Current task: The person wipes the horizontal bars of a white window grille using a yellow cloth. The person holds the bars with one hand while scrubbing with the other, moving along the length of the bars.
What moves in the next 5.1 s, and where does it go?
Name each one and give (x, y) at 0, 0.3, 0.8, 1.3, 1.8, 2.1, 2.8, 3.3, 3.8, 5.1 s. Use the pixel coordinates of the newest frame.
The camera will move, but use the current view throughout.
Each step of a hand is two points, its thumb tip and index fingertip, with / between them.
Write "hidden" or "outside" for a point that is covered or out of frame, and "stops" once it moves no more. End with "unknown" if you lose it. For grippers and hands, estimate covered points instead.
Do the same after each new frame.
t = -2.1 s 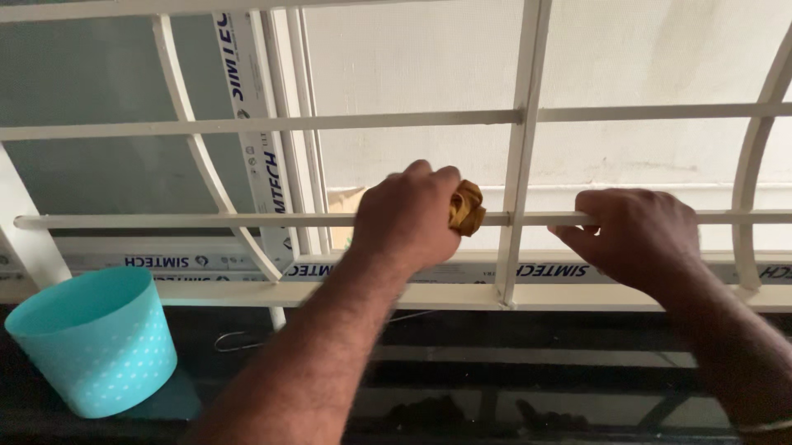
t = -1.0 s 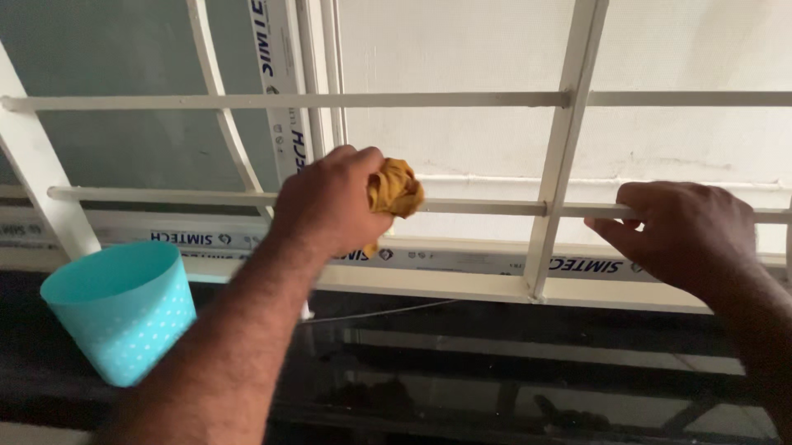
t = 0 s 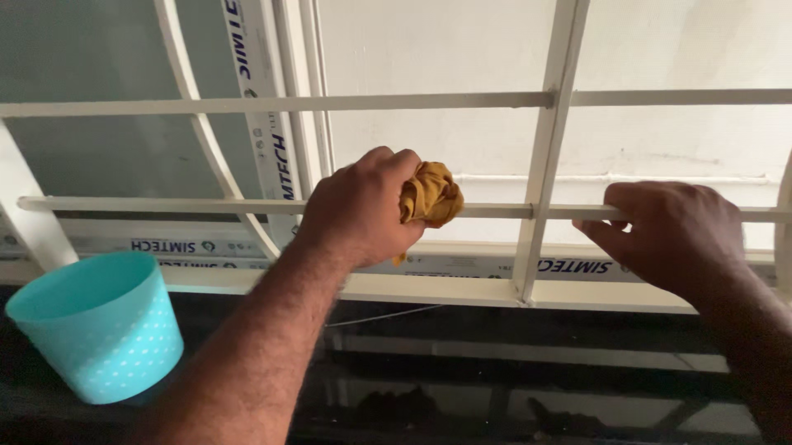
yellow cloth: (429, 195) (459, 198) (413, 197) (442, 195) (427, 195) (407, 193) (408, 195) (483, 197) (406, 194) (476, 198)
left hand: (426, 229)/(418, 166) (452, 225)/(451, 172) (408, 226)/(397, 174) (435, 226)/(423, 166) (423, 220)/(409, 163) (407, 228)/(391, 168) (406, 230)/(392, 169) (476, 232)/(465, 171) (409, 229)/(382, 165) (463, 229)/(447, 168)

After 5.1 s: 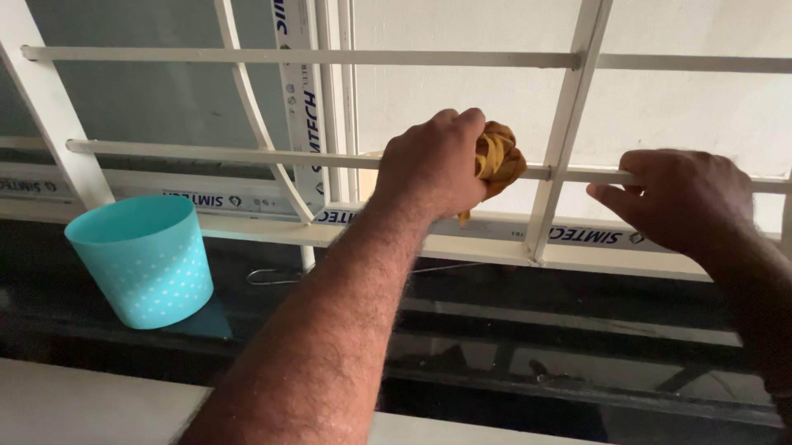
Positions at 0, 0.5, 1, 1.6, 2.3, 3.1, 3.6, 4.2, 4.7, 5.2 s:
yellow cloth: (496, 159) (466, 154) (471, 168) (480, 165) (455, 168) (440, 208) (351, 184) (490, 184) (428, 177) (430, 172)
left hand: (482, 189)/(470, 129) (457, 178)/(442, 127) (466, 212)/(453, 123) (462, 191)/(457, 148) (456, 192)/(445, 150) (449, 191)/(446, 176) (375, 188)/(373, 164) (481, 186)/(473, 166) (433, 177)/(419, 155) (434, 178)/(422, 151)

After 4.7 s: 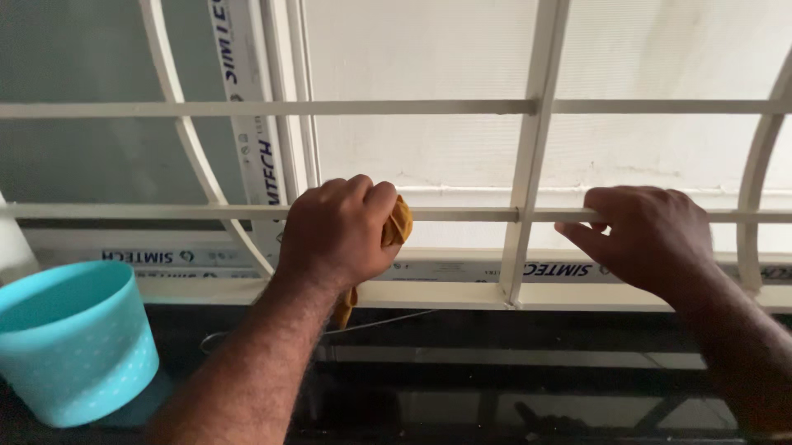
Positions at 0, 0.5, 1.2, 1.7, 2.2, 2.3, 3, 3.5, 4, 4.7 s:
yellow cloth: (395, 225) (396, 220) (340, 224) (430, 228) (325, 225) (324, 234) (323, 229) (444, 228) (321, 229) (292, 225)
left hand: (400, 224)/(384, 203) (401, 226)/(386, 199) (356, 230)/(339, 199) (429, 242)/(421, 206) (338, 242)/(335, 201) (335, 240)/(328, 205) (338, 238)/(332, 203) (432, 246)/(437, 213) (322, 241)/(327, 201) (297, 235)/(296, 210)
right hand: (564, 230)/(598, 238) (562, 226)/(595, 234) (561, 232)/(594, 236) (559, 231)/(590, 239) (563, 233)/(596, 237) (560, 247)/(596, 245) (533, 241)/(538, 233) (523, 235)/(525, 226) stops

